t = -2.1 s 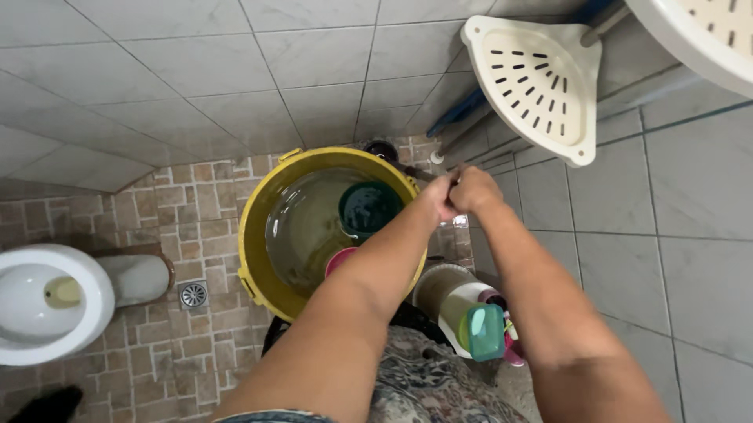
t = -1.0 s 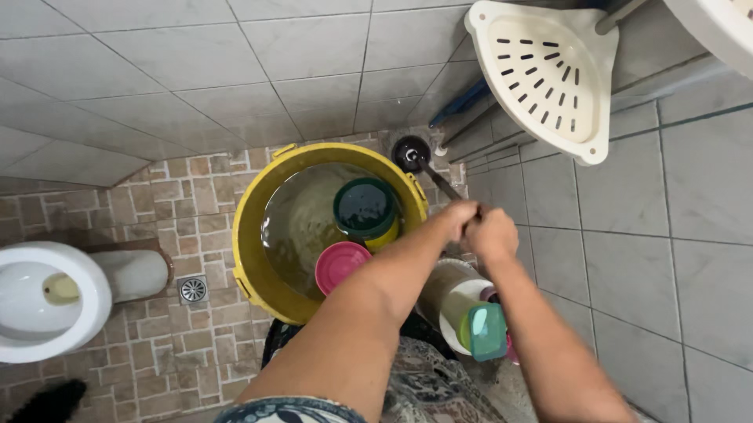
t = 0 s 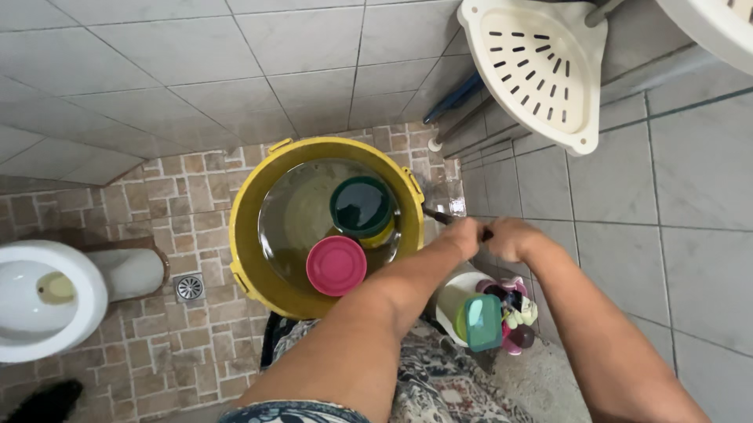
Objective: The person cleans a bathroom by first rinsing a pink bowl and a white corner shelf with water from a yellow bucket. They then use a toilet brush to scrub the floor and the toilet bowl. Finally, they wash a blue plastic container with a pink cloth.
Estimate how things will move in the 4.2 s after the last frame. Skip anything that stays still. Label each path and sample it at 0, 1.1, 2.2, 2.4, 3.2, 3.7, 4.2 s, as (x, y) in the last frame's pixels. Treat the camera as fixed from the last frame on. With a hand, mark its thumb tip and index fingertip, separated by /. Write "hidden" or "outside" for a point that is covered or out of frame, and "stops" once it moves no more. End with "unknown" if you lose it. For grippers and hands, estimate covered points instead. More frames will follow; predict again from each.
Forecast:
long-handled black scrub brush: (440, 217) (432, 174) (470, 202) (460, 215) (368, 331) (437, 235) (431, 190)
left hand: (475, 240)/(482, 234) (482, 217)/(488, 209) (514, 252)/(514, 249) (491, 273)/(493, 269) (438, 354)/(446, 351) (462, 287)/(474, 283) (436, 260)/(458, 236)
right hand: (484, 243)/(483, 236) (488, 219)/(487, 206) (514, 257)/(516, 249) (485, 284)/(493, 272) (444, 375)/(445, 360) (468, 310)/(470, 294) (446, 274)/(455, 254)

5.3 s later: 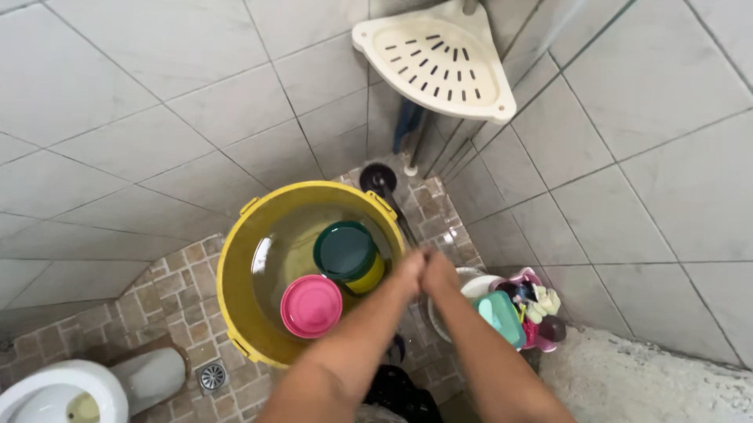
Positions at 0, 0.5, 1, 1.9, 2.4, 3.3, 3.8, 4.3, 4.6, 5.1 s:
long-handled black scrub brush: (392, 204) (393, 189) (397, 196) (395, 192) (401, 199) (401, 202) (386, 192) (382, 187) (389, 194) (402, 200)
left hand: (432, 242)/(444, 249) (409, 200)/(416, 211) (425, 211)/(435, 219) (421, 222)/(432, 229) (417, 227)/(427, 238) (431, 235)/(439, 245) (421, 230)/(427, 240) (421, 220)/(433, 224) (435, 237)/(442, 246) (435, 240)/(442, 251)
right hand: (423, 262)/(424, 255) (394, 223)/(402, 216) (418, 224)/(426, 215) (414, 236)/(422, 231) (408, 242)/(419, 241) (412, 252)/(426, 247) (393, 240)/(406, 236) (400, 224)/(404, 215) (411, 245)/(418, 235) (407, 247)/(418, 245)

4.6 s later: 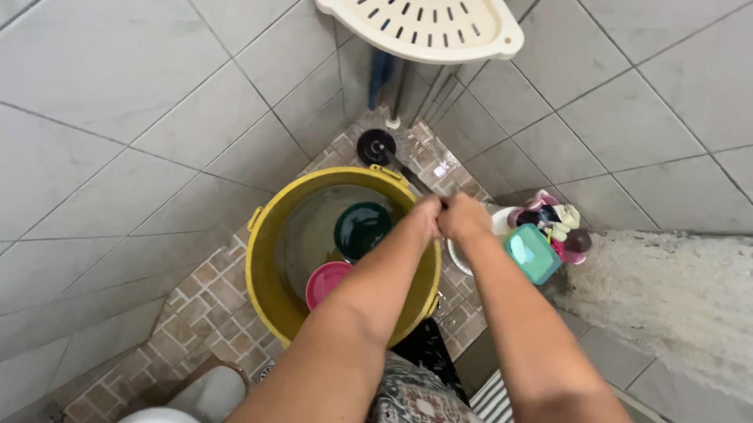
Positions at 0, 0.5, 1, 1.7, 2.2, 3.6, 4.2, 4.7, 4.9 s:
long-handled black scrub brush: (398, 166) (414, 168) (441, 191) (441, 184) (445, 185) (431, 180) (388, 156) (325, 161) (266, 184)
left hand: (452, 194)/(462, 200) (454, 197)/(464, 206) (483, 225)/(492, 234) (477, 226)/(479, 238) (465, 230)/(473, 244) (471, 215)/(486, 220) (401, 183)/(384, 169) (344, 193)/(317, 163) (320, 167)/(290, 143)
right hand: (441, 213)/(443, 200) (439, 217)/(447, 211) (477, 249)/(483, 243) (459, 239)/(461, 232) (452, 248)/(454, 242) (488, 246)/(480, 231) (411, 163)/(413, 162) (342, 143)/(348, 149) (275, 155)/(296, 152)

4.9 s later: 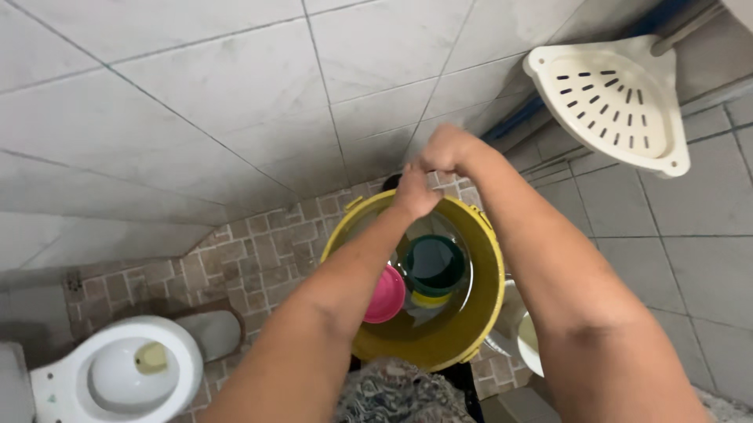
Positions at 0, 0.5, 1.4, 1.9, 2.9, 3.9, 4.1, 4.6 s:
long-handled black scrub brush: (398, 181) (309, 212) (176, 259) (171, 254) (183, 250) (174, 251) (176, 252) (178, 260)
left hand: (440, 187)/(424, 155) (340, 195)/(337, 183) (105, 218)/(103, 234) (95, 210)/(49, 232) (127, 203)/(85, 222) (113, 216)/(65, 238) (124, 217)/(73, 236) (226, 243)/(193, 256)
right hand: (420, 162)/(436, 167) (311, 196)/(314, 197) (229, 242)/(233, 227) (270, 244)/(269, 235) (315, 252)/(317, 244) (309, 250)/(313, 244) (317, 252)/(320, 244) (388, 258)/(404, 241)

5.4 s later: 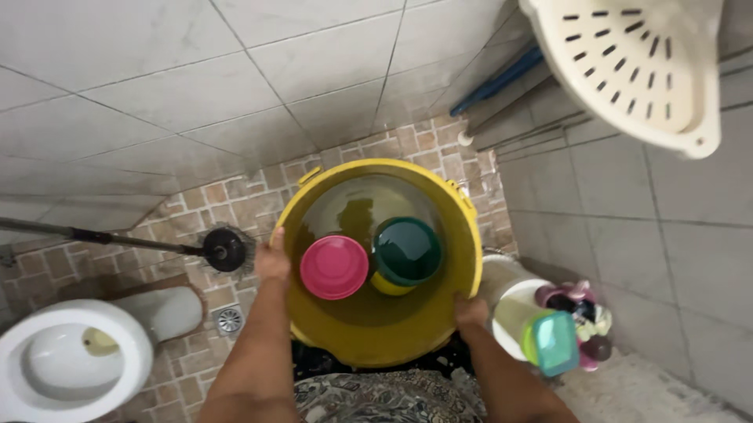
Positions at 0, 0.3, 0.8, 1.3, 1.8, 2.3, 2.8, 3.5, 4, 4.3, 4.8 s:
large yellow bucket: (378, 262) (389, 256) (428, 245) (435, 249) (439, 250) (436, 244) (456, 217) (468, 209) (472, 206) (472, 208) (483, 192)
left hand: (280, 228)/(271, 243) (286, 236)/(283, 253) (336, 279)/(342, 296) (348, 277)/(338, 302) (353, 223)/(316, 181) (338, 201)/(330, 186) (356, 212)/(345, 215) (385, 219)/(363, 204) (391, 157)/(374, 152) (390, 159)/(376, 148) (393, 171)/(373, 156)
right hand: (455, 286)/(465, 301) (466, 272)/(478, 278) (506, 212)/(522, 208) (478, 217)/(510, 181) (465, 309)/(480, 324) (462, 308)/(456, 315) (522, 261)/(521, 266) (538, 243)/(568, 263) (493, 281)/(493, 274) (495, 282)/(498, 270) (531, 245)/(531, 241)

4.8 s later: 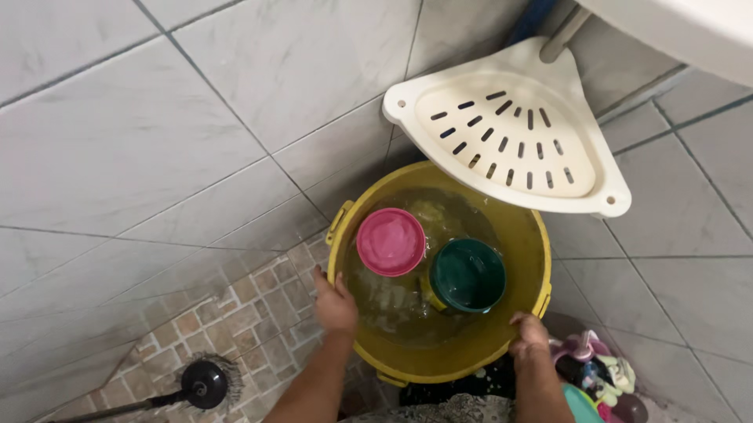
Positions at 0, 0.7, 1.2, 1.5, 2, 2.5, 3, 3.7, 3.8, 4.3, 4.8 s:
long-handled black scrub brush: (147, 404) (147, 404) outside outside outside (203, 397) outside (171, 392) (140, 396) (199, 362) (137, 404)
large yellow bucket: (439, 273) (452, 252) (349, 265) stops
left hand: (338, 277)/(315, 267) (325, 302)/(270, 309) outside outside (158, 403)/(163, 386) (276, 357)/(277, 342) (204, 393)/(197, 388) (269, 351)/(259, 341) (234, 350)/(219, 342) (282, 315)/(259, 305) (199, 328)/(208, 318)
right hand: (510, 313)/(509, 307) (525, 311)/(554, 327) (14, 422)/outside outside outside/(118, 422) (262, 381)/(250, 365) outside/(172, 413) (235, 376)/(231, 371) (206, 373)/(209, 368) (257, 340)/(246, 339) (183, 372)/(184, 384)

